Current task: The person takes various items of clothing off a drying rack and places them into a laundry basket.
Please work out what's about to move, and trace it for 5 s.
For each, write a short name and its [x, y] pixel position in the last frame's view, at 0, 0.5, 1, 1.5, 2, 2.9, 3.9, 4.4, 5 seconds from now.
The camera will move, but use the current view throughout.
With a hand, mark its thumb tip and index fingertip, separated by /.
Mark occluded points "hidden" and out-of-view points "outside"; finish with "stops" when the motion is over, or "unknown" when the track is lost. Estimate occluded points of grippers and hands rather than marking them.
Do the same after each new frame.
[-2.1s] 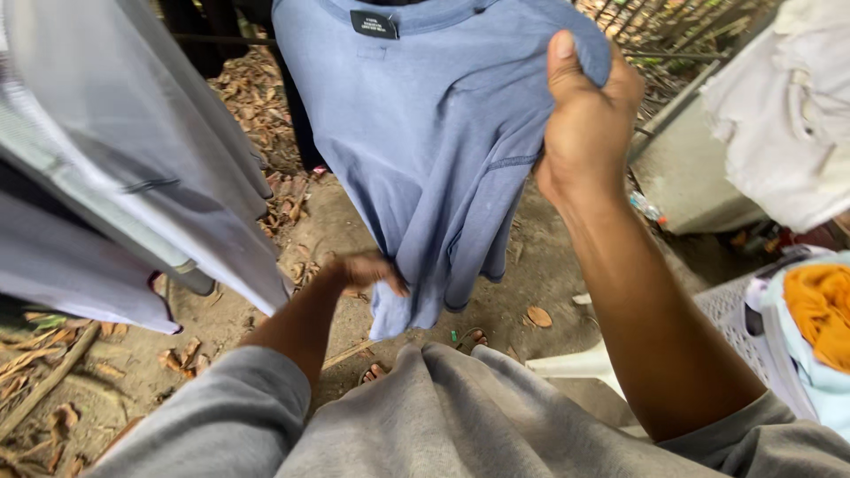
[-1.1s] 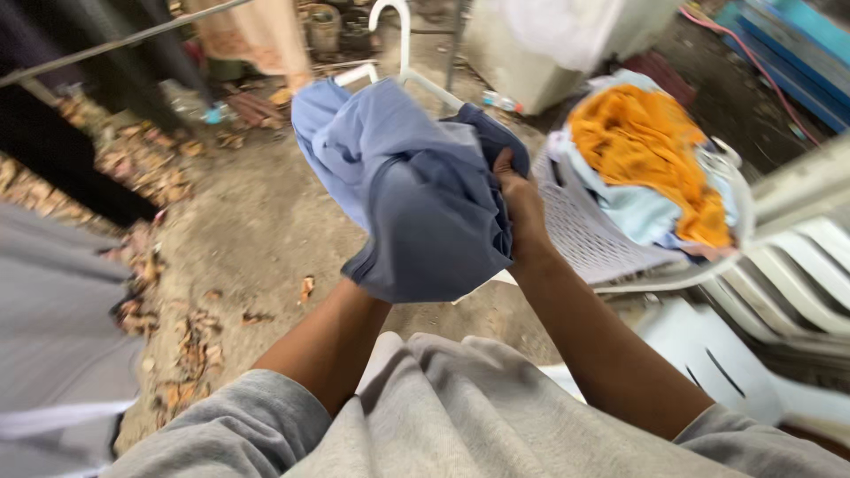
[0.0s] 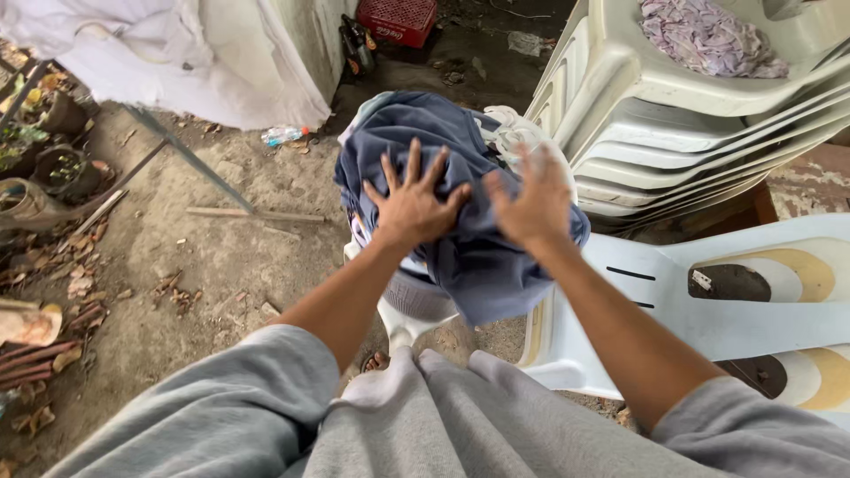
blue T-shirt with hanger: [458, 206] [440, 188] [470, 364] stops
white shirt with hanger: outside outside outside outside outside outside outside outside [265, 261]
left hand: [465, 186]/[442, 147] [450, 199]/[429, 165] [235, 235]/[179, 225] outside outside outside outside outside [277, 204]/[288, 180]
right hand: [498, 177]/[527, 148] [445, 203]/[458, 180] [248, 228]/[239, 172] outside outside unknown

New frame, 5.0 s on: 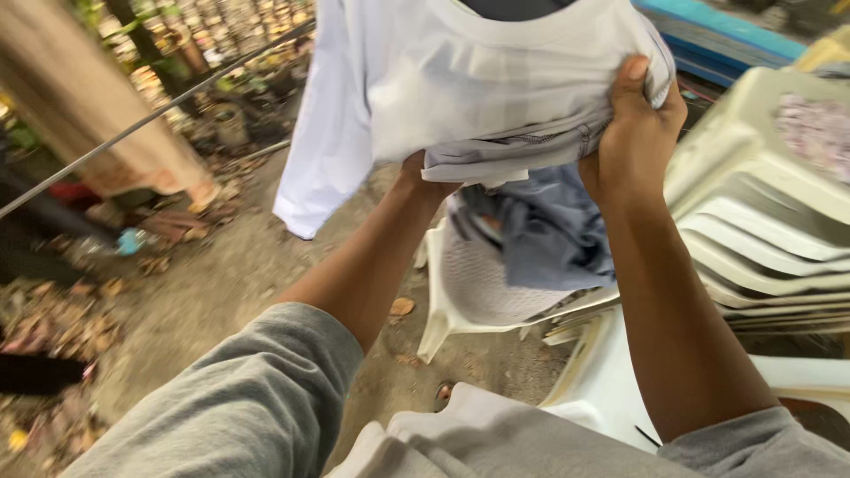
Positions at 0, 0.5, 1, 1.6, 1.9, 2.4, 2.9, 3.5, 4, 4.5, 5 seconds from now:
white shirt with hanger: [491, 86] [577, 172] [549, 191] [739, 212] stops
gray olive-collared T-shirt with hanger: outside outside outside outside outside outside outside outside [57, 388] [404, 191] [694, 101]
left hand: [468, 103]/[472, 101] [464, 171]/[451, 174] [511, 182]/[525, 169] [124, 255]/[46, 268] outside outside outside outside outside [430, 283]/[430, 276] [594, 62]/[607, 66]
right hand: [636, 53]/[616, 38] [672, 211]/[657, 205] [596, 215]/[641, 207] [203, 244]/[179, 179] outside outside outside outside [114, 298]/[139, 290] [496, 136]/[494, 148] [827, 71]/[782, 69]

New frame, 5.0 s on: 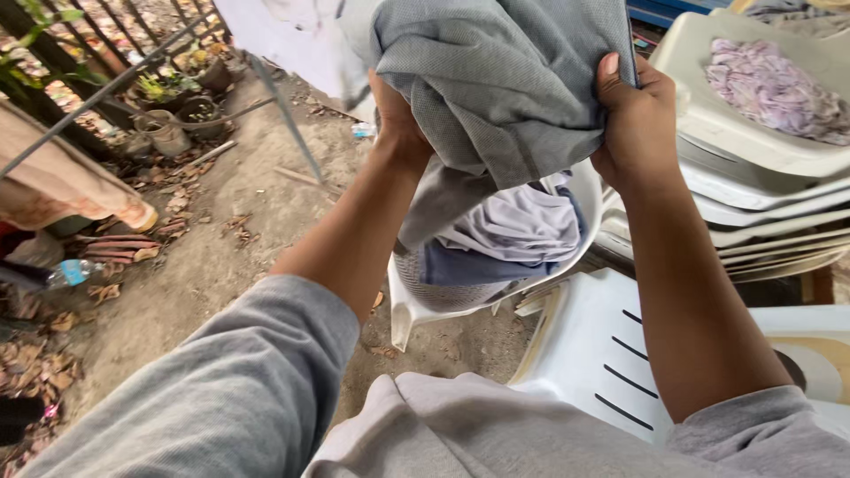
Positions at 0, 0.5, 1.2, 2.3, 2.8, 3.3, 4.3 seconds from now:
gray olive-collared T-shirt with hanger: [498, 93] [482, 163] [392, 149] stops
left hand: [420, 57]/[443, 57] [452, 127]/[439, 103] [298, 226]/[255, 204] outside outside outside outside
right hand: [606, 53]/[579, 51] [529, 179]/[553, 157] [299, 203]/[294, 157] outside outside unknown

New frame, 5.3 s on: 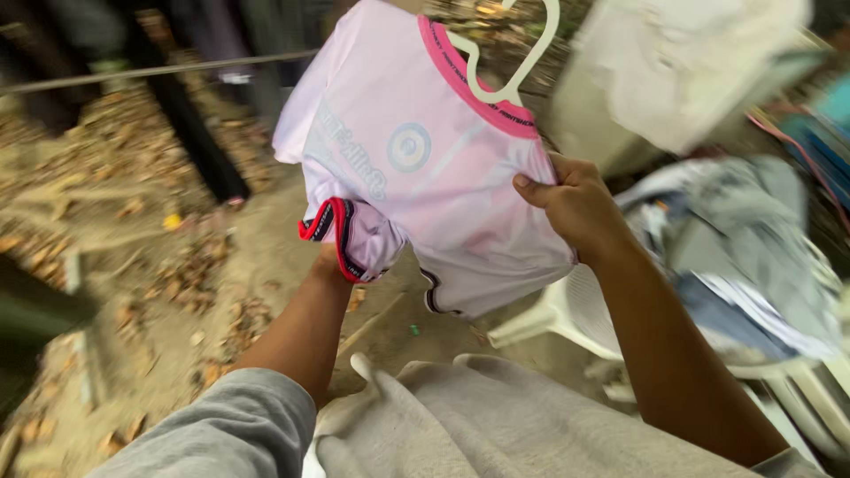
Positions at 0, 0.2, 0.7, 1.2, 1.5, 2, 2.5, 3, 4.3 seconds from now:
pink-collared jersey with hanger: [432, 166] [561, 181] [773, 275] [695, 300] [695, 295] [691, 217] stops
olive green T-shirt with hanger: [33, 325] [33, 325] [33, 325] [33, 325] [33, 325] [33, 325] [33, 325] [33, 325] outside
left hand: [381, 206]/[387, 186] [543, 188]/[547, 172] [818, 223]/[798, 219] [756, 233]/[757, 179] [768, 291]/[760, 267] [668, 211]/[654, 179] [417, 165]/[377, 149] [24, 247]/outside outside
right hand: [517, 178]/[507, 167] [659, 224]/[651, 216] outside [809, 318]/[848, 326] [746, 299]/[772, 304] [678, 211]/[711, 201] [439, 173]/[457, 139] [187, 201]/[180, 148] outside

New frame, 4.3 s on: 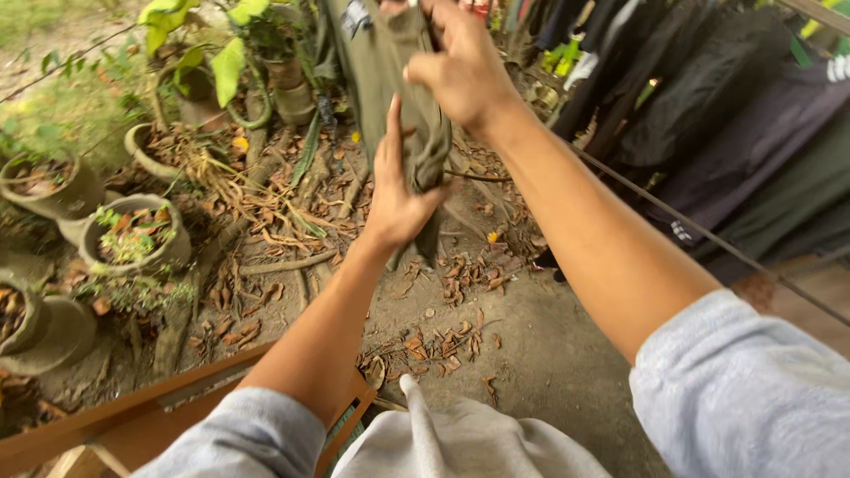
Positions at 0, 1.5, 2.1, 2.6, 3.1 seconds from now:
olive green T-shirt with hanger: [398, 100] hidden hidden outside outside
left hand: [456, 191]/[394, 105] outside unknown

